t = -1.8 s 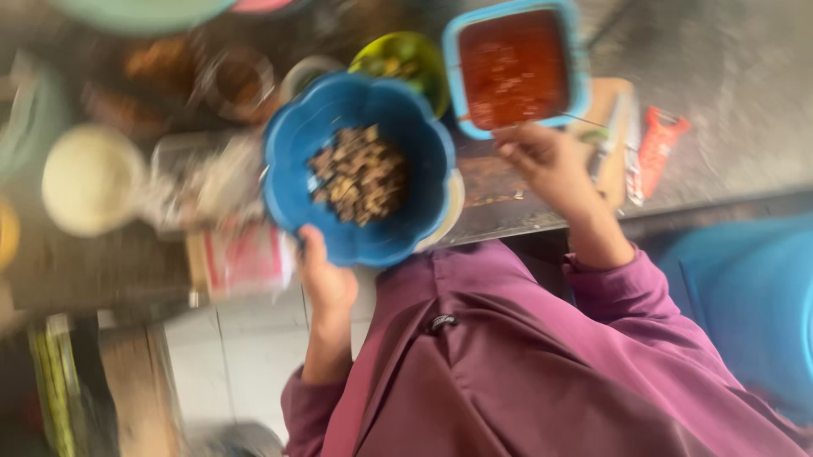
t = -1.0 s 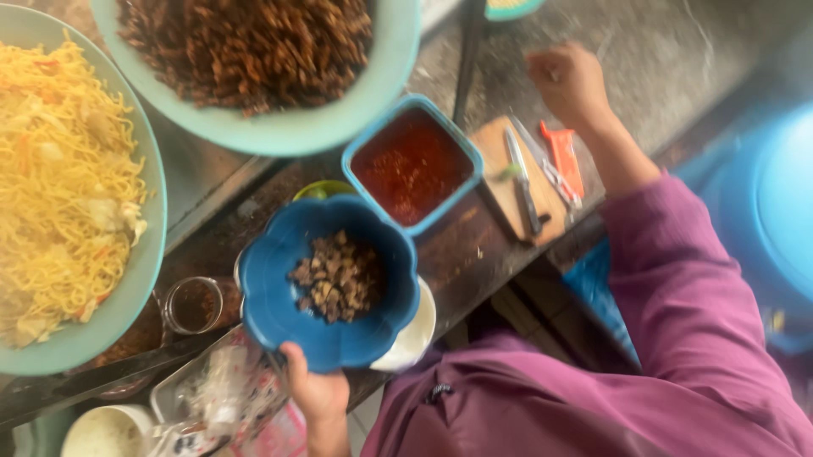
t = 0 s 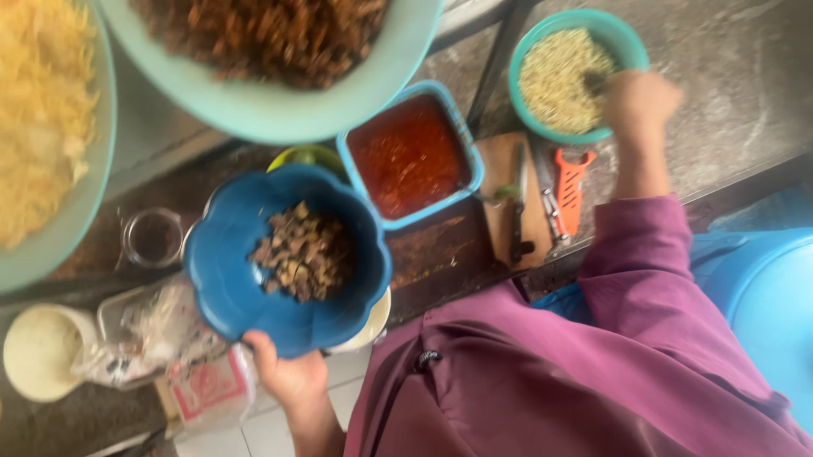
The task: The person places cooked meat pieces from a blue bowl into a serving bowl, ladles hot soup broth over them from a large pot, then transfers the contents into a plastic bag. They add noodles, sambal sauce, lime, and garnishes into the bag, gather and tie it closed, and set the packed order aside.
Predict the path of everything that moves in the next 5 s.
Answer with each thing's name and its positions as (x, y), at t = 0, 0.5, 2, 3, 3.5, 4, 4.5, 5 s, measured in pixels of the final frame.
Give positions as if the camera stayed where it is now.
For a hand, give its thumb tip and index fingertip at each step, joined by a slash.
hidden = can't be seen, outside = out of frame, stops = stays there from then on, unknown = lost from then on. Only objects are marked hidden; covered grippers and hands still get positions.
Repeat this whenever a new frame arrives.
blue scalloped bowl: (287, 259) (326, 219) (304, 239) (298, 240) (302, 242) (301, 240) (289, 238) (343, 229)
metal spoon: (602, 84) hidden (371, 256) (365, 256) (382, 245) (381, 253) (376, 257) (389, 272)
cooked meat pieces: (301, 253) (321, 229) (302, 256) (336, 256) (359, 282) (359, 282) (359, 282) hidden
left hand: (247, 336)/(255, 294) (283, 288)/(282, 261) (285, 302)/(259, 261) (280, 304)/(253, 266) (279, 307)/(254, 266) (276, 305)/(253, 263) (250, 291)/(239, 256) (273, 270)/(287, 241)

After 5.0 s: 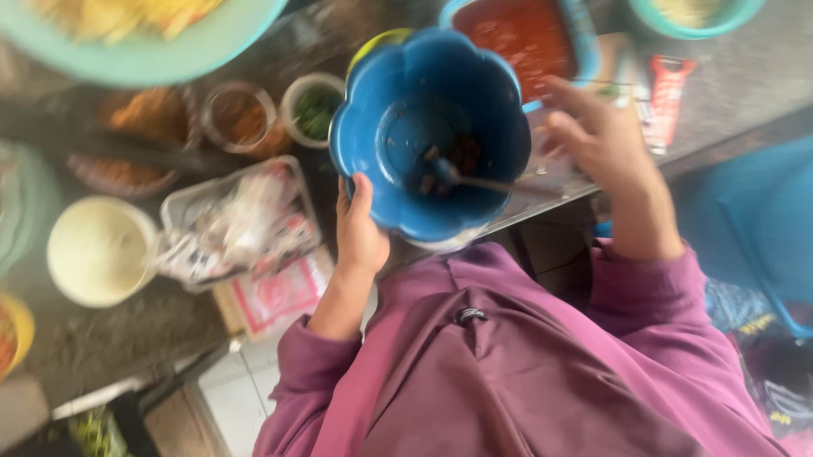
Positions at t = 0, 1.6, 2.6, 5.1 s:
white serving bowl: (447, 241) (415, 195) (419, 190) (422, 209)
clear plastic bag liner: hidden (413, 205) (418, 199) (427, 217)
cooked meat pieces: hidden (419, 189) (412, 189) (422, 207)
left hand: (358, 176)/(361, 153) (398, 236)/(386, 217) (402, 224)/(406, 221) (413, 247)/(385, 212)

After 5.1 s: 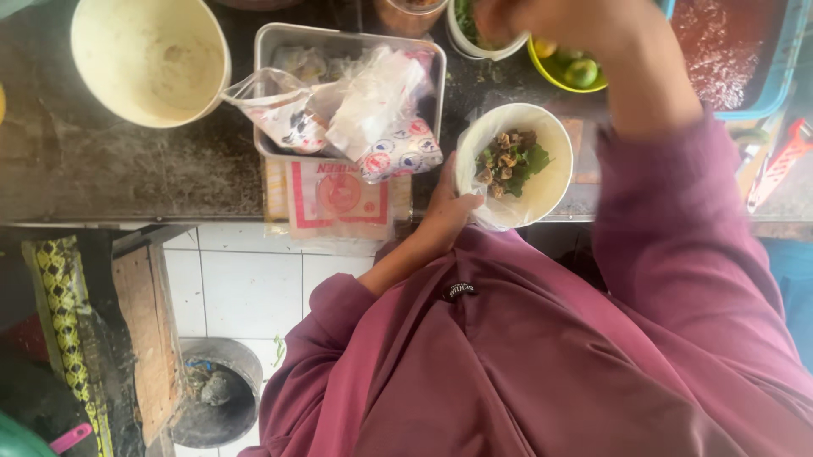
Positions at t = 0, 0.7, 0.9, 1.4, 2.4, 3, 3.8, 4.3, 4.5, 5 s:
white serving bowl: (514, 165) (503, 164) (505, 162) (505, 162) (484, 170) (553, 312) outside outside outside outside
clear plastic bag liner: (507, 174) (488, 173) (500, 162) (501, 169) (473, 177) (538, 303) outside outside outside outside
cooked meat pieces: (509, 163) (502, 160) (511, 149) (511, 149) (482, 165) (554, 304) outside outside outside outside
left hand: (479, 199)/(457, 150) (475, 199)/(456, 148) (496, 199)/(503, 167) (519, 172)/(517, 164) (464, 199)/(414, 144) (502, 266)/(501, 259) outside outside outside outside
right hand: (512, 41)/(506, 32) (529, 171)/(531, 158) (534, 160)/(537, 162) (528, 164)/(529, 158) (511, 175)/(534, 144) (564, 345)/(577, 329) outside outside outside outside

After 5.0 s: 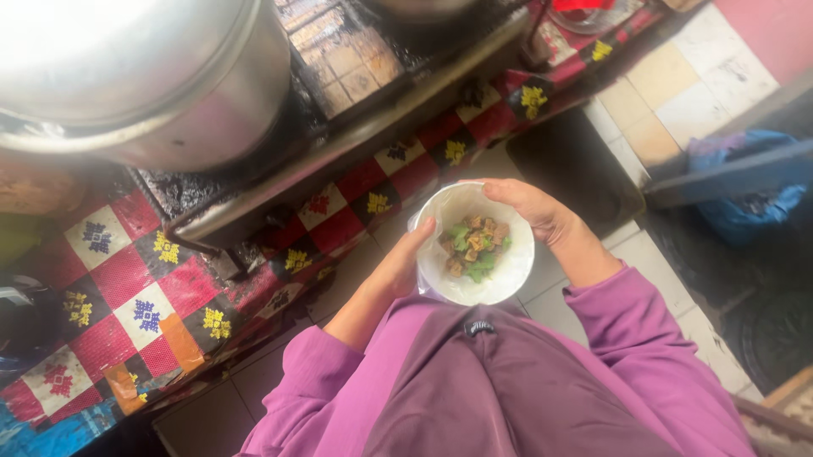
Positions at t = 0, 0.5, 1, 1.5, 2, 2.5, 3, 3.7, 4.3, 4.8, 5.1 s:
white serving bowl: (474, 244) (462, 131) (427, 76) (432, 77) (449, 57) (451, 54) (435, 34) (422, 23) (415, 17) (411, 19) (417, 11)
clear plastic bag liner: (469, 251) (456, 145) (427, 94) (433, 95) (449, 77) (450, 74) (436, 55) (423, 43) (415, 41) (412, 42) (419, 36)
cooked meat pieces: (474, 245) (462, 131) (430, 74) (435, 78) (453, 60) (453, 59) (438, 42) (425, 33) (418, 24) stops
left hand: (431, 221)/(457, 215) (410, 127)/(431, 121) (394, 107)/(389, 95) (400, 112)/(396, 100) (404, 83)/(411, 71) (404, 77)/(417, 69) (389, 57)/(401, 53) (370, 47)/(387, 51) (360, 39)/(383, 32) (360, 42)/(378, 42) (362, 35)/(385, 25)
right hand: (485, 186)/(457, 187) outside outside outside outside outside outside outside outside outside outside

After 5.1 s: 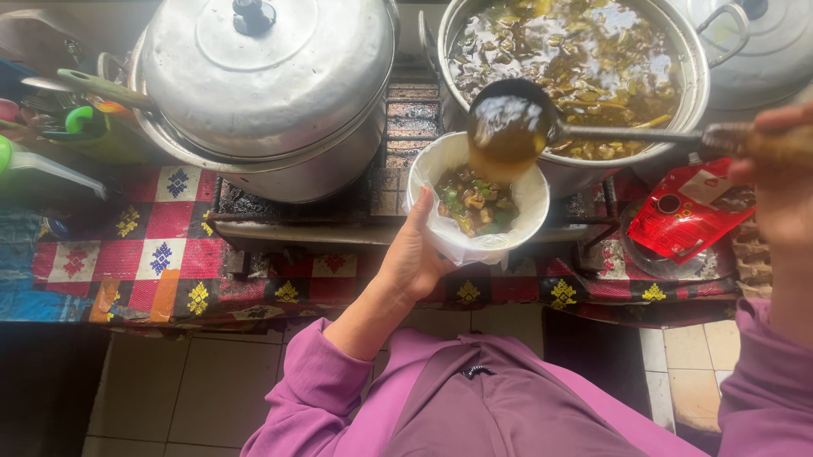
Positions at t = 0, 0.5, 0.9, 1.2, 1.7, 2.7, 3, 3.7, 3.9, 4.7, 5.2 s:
white serving bowl: (479, 194) (469, 200) (477, 210) (482, 213) (487, 213) (496, 214) (493, 216) (489, 216) (493, 214) (489, 206) (485, 212)
clear plastic bag liner: (473, 209) (462, 214) (469, 223) (473, 225) (479, 226) (488, 229) (485, 231) (481, 229) (485, 228) (481, 220) (476, 225)
metal ladle with wooden handle: (629, 133) (625, 151) (620, 149) (628, 159) (632, 162) (654, 142) (636, 182) (660, 164) (670, 142) (651, 165) (645, 167)
left hand: (424, 189)/(458, 184) (415, 194)/(450, 189) (421, 204)/(449, 199) (426, 207)/(451, 201) (433, 205)/(460, 201) (442, 207)/(464, 203) (434, 204)/(462, 200) (433, 207)/(459, 203) (438, 206)/(462, 201) (431, 199)/(460, 191) (428, 205)/(455, 197)
right hand: (808, 144)/(791, 137) (702, 184)/(695, 183) (701, 182)/(690, 179) (693, 234)/(688, 228) (740, 157)/(721, 163) outside/(805, 145) (784, 245)/(773, 231) (775, 170)/(754, 173) outside/(797, 147) (765, 283)/(737, 265) (774, 172)/(754, 175)

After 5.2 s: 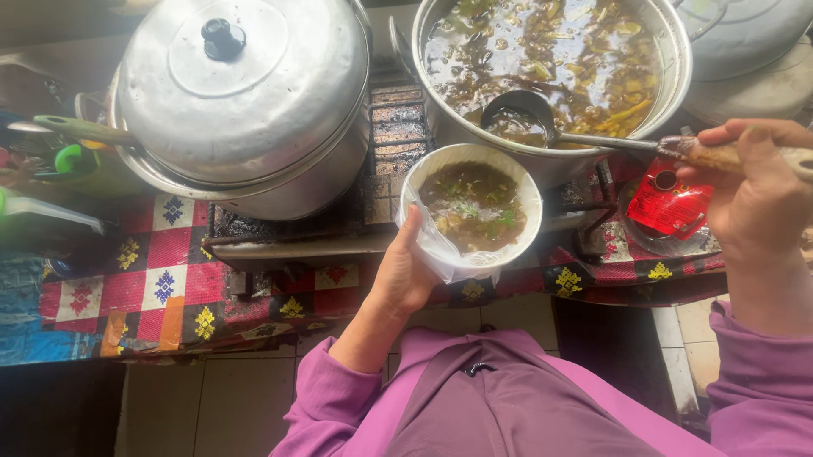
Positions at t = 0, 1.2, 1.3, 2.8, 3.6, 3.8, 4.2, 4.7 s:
white serving bowl: (471, 208) (479, 203) (477, 203) (490, 206) (478, 195) (478, 202) (471, 211) (480, 212)
clear plastic bag liner: (464, 222) (472, 218) (470, 218) (483, 220) (474, 211) (472, 216) (464, 224) (474, 225)
metal ladle with wooden handle: (629, 145) (630, 161) (621, 176) (656, 106) (636, 116) (623, 143) (634, 143) (643, 125)
left hand: (412, 208)/(441, 196) (414, 198)/(454, 188) (411, 199)/(451, 188) (427, 203)/(459, 190) (413, 195)/(447, 187) (413, 200)/(450, 188) (405, 209)/(441, 195) (415, 210)/(450, 194)
right hand: (759, 137)/(740, 142) (793, 184)/(768, 173) (772, 214)/(748, 200) outside (747, 212)/(722, 204) (762, 171)/(728, 176) (752, 129)/(737, 132) (794, 93)/(771, 95)

